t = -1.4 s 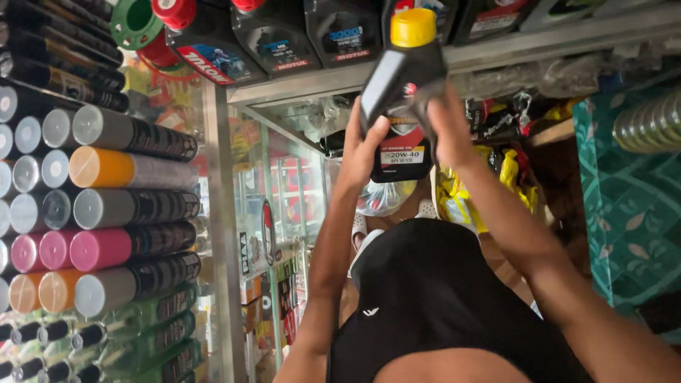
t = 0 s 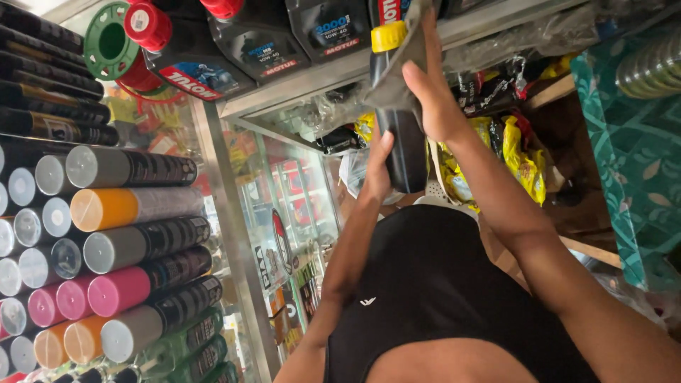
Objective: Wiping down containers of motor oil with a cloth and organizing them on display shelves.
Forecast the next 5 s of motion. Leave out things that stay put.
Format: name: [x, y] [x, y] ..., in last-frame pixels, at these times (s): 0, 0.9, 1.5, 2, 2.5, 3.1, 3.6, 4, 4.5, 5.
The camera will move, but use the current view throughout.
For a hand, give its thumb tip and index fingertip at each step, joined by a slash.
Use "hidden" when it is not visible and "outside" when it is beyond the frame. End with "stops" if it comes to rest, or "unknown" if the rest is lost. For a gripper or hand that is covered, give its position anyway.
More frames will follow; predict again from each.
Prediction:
black motor oil bottle with yellow cap: [399, 112] [379, 85] [354, 88] [344, 76] [358, 89] [388, 90] [386, 118] [356, 106] [362, 88] [346, 113]
gray wiping cloth: [402, 72] hidden hidden hidden hidden [430, 127] [420, 123] [403, 92] [397, 153] [398, 159]
left hand: [391, 137]/[392, 101] [367, 115]/[378, 99] [345, 119]/[363, 103] [331, 114]/[355, 95] [356, 117]/[374, 113] [405, 134]/[378, 90] [399, 140]/[378, 102] [359, 121]/[338, 105] [368, 87]/[331, 80] [359, 119]/[323, 115]
right hand: [405, 72]/[420, 9] [379, 134]/[392, 74] [369, 151]/[377, 95] [354, 147]/[345, 96] [359, 112]/[355, 43] [414, 132]/[433, 100] [383, 83]/[356, 64] [363, 102]/[356, 83] [427, 119]/[405, 103] [443, 114]/[399, 93]

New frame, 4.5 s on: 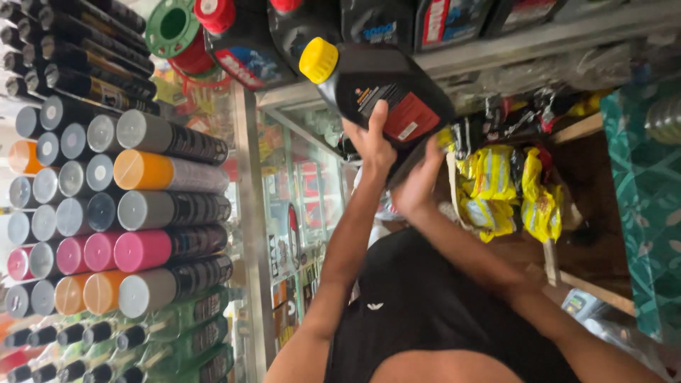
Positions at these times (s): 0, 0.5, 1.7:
black motor oil bottle with yellow cap: [383, 98] [365, 119] [359, 161]
gray wiping cloth: [409, 164] [409, 169] [372, 135]
left hand: [389, 97]/[355, 88] [376, 127]/[343, 119] [362, 177]/[354, 150]
right hand: [441, 134]/[422, 117] [457, 132]/[418, 108] [342, 159]/[329, 122]

